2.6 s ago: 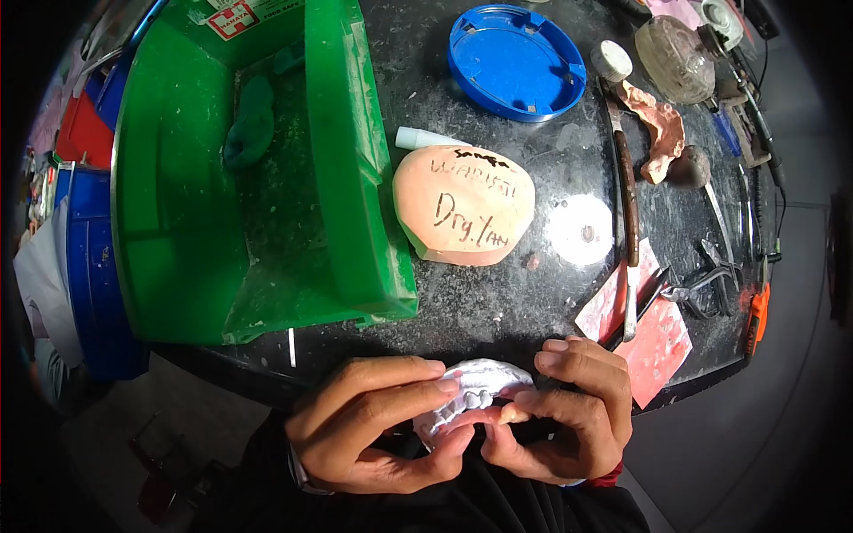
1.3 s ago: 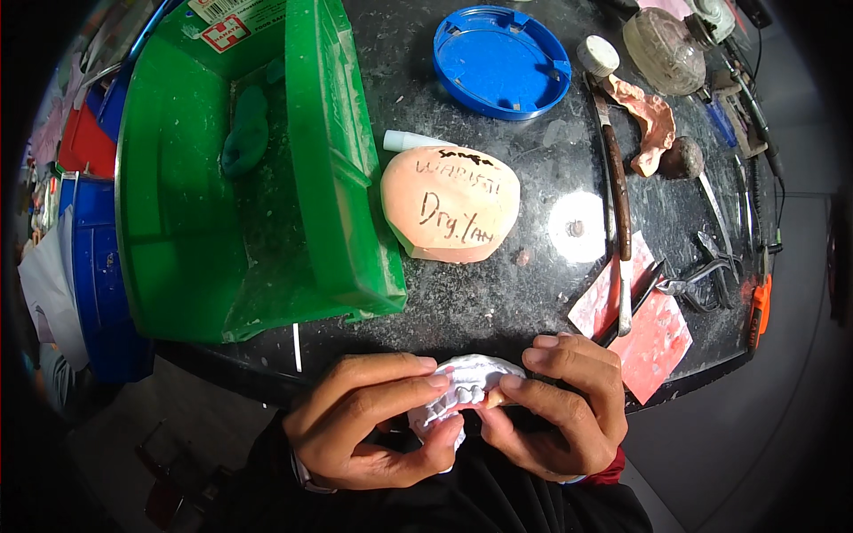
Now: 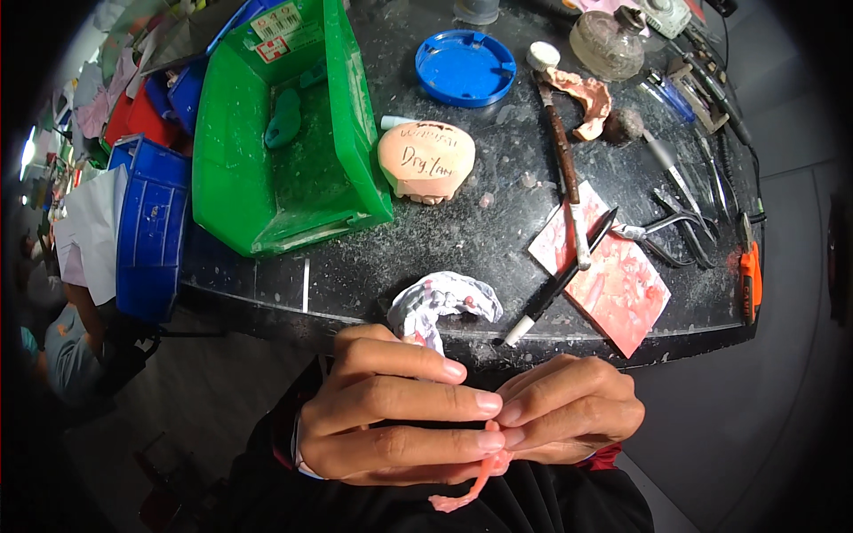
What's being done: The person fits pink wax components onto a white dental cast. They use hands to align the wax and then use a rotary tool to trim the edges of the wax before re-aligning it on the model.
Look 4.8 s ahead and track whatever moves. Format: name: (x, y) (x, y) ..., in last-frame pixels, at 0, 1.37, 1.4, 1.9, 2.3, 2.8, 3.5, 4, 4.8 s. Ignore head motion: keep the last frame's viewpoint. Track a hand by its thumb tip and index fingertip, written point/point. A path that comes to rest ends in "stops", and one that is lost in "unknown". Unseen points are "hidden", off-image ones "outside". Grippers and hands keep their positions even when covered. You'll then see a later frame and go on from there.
pink wax denture piece: (488, 466) (473, 472) (483, 472) (528, 457) (527, 450) (539, 438) (546, 444) (542, 438) (554, 451)
flat metal scalpel: (673, 172) (726, 410) (711, 431) (584, 497) (599, 491) (609, 480) (609, 471) (598, 475) (617, 469)
left hand: (497, 456)/(492, 437) (465, 524)/(475, 486) (469, 526)/(476, 491) (493, 485)/(542, 453) (496, 479)/(543, 448) (503, 474)/(547, 445) (519, 483)/(533, 454) (520, 462)/(542, 457) (519, 482)/(544, 459)
right hand: (483, 457)/(506, 435) (753, 409)/(768, 352) (709, 454)/(743, 387) (578, 507)/(627, 482) (589, 503)/(585, 508) (589, 488)/(588, 490) (583, 483)/(582, 485) (579, 476)/(570, 485) (599, 480)/(614, 474)

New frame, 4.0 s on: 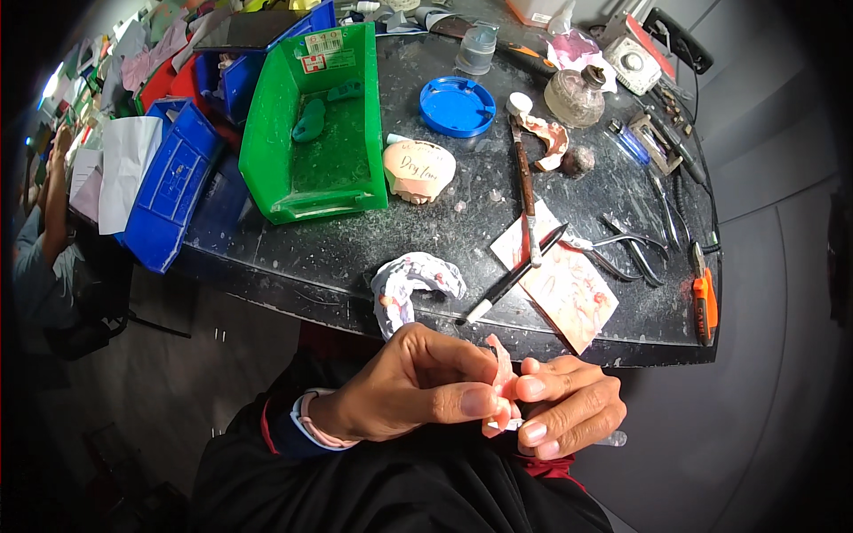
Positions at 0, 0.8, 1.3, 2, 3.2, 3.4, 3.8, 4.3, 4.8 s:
white dental cast: (408, 277) (408, 277) (408, 277) (408, 277) (412, 306) (413, 309) (417, 308) (427, 319) (442, 327)
pink wax denture piece: (504, 381) (516, 396) (466, 375) (433, 382) (424, 321) (423, 326) (424, 328) (454, 347) (463, 358)
flat metal scalpel: (560, 432) (577, 416) (697, 270) (619, 205) stops
left hand: (485, 403)/(505, 403) (485, 415)/(506, 413) (459, 403)/(490, 366) (443, 410)/(433, 341) (424, 395)/(407, 253) (426, 400)/(413, 265) (426, 410)/(407, 292) (435, 396)/(418, 338) (427, 352)/(399, 352)
right hand: (541, 444)/(533, 449) (562, 444)/(575, 435) (673, 267)/(662, 275) (457, 379)/(470, 348) (439, 333)/(455, 290) (439, 338)/(454, 301) (432, 331)/(462, 301) (435, 351)/(470, 333) (442, 371)/(470, 360)

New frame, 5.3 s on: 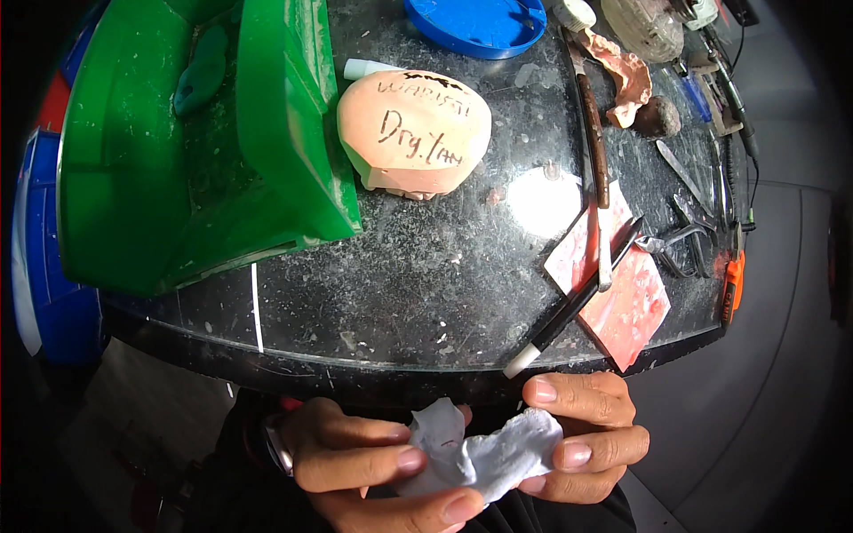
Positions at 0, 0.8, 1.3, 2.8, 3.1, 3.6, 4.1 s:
white dental cast: (480, 456) (477, 460) (483, 458) (359, 310) (361, 296) stops
pink wax denture piece: hidden hidden hidden (519, 487) (518, 483) (422, 503) (479, 517)
left hand: (480, 462)/(440, 514) (477, 442)/(445, 505) (490, 476)/(457, 511) (435, 406)/(305, 303) (446, 462)/(349, 455) (478, 508)/(429, 497) outside
right hand: (490, 460)/(517, 473) (511, 460)/(543, 463) (514, 457)/(541, 463) (503, 454)/(548, 465) (492, 454)/(585, 471) (532, 479)/(596, 486) (700, 193)/(699, 186)

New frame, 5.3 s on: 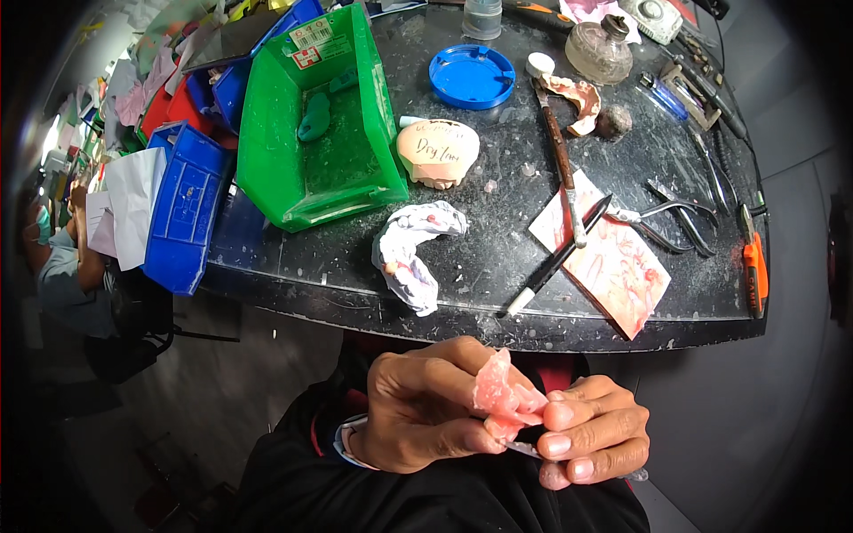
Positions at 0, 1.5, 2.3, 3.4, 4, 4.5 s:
pink wax denture piece: (507, 398) (491, 393) (470, 381) (488, 372) (472, 368) (485, 371)
flat metal scalpel: (566, 460) (576, 447) (553, 443) (571, 430) (544, 442) (524, 414)
left hand: (481, 453)/(490, 416) (481, 442)/(474, 408) (477, 424)/(453, 405) (488, 419)/(468, 391) (485, 419)/(459, 390) (485, 420)/(472, 392)
right hand: (517, 475)/(564, 465) (529, 458)/(580, 445) (505, 435)/(545, 439) (549, 438)/(563, 432) (516, 438)/(547, 438) (535, 445)/(540, 449)

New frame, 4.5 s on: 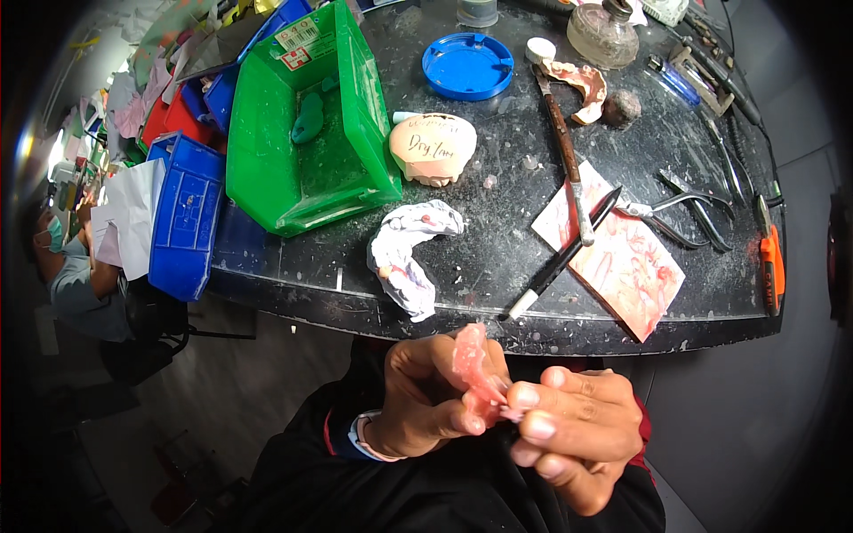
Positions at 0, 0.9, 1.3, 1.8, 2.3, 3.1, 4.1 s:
white dental cast: (403, 243) (403, 243) (403, 243) (403, 243) (403, 243) (393, 240) (451, 280)
pink wax denture piece: (480, 378) (479, 399) (486, 400) (526, 377) (531, 354) (522, 273) (488, 290)
flat metal scalpel: (522, 421) (581, 441) (577, 450) (665, 406) (665, 186) stops
left hand: (478, 429)/(467, 400) (483, 454)/(452, 421) (494, 457)/(452, 430) (530, 412)/(495, 395) (540, 386)/(500, 378) (445, 317)/(382, 220) (498, 367)/(450, 246)
right hand: (532, 454)/(536, 459) (507, 460)/(562, 441) (507, 455)/(563, 442) (641, 401)/(659, 371) (707, 219)/(714, 218) (544, 285)/(544, 251) (535, 287)/(525, 252)

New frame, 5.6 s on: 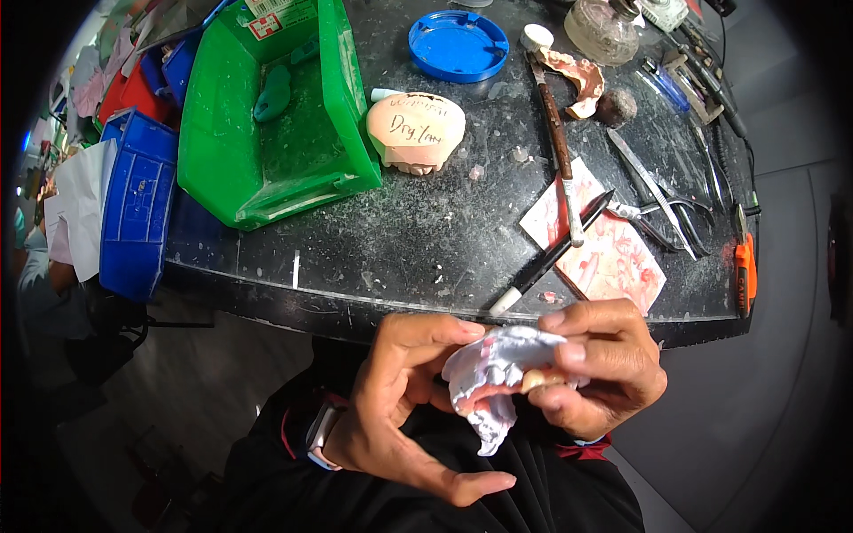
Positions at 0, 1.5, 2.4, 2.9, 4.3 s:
white dental cast: (490, 366) (545, 407) (525, 387) (516, 372) (418, 213)
pink wax denture piece: (500, 390) hidden (542, 407) (529, 407) (478, 424)
left hand: (498, 480)/(472, 329) (528, 440)/(536, 438) (516, 471)/(535, 362) (497, 466)/(519, 346) (512, 465)/(494, 432)
right hand: (516, 399)/(548, 352) (552, 431)/(574, 411) (526, 390)/(548, 392) (514, 399)/(551, 372) (619, 366)/(650, 365)

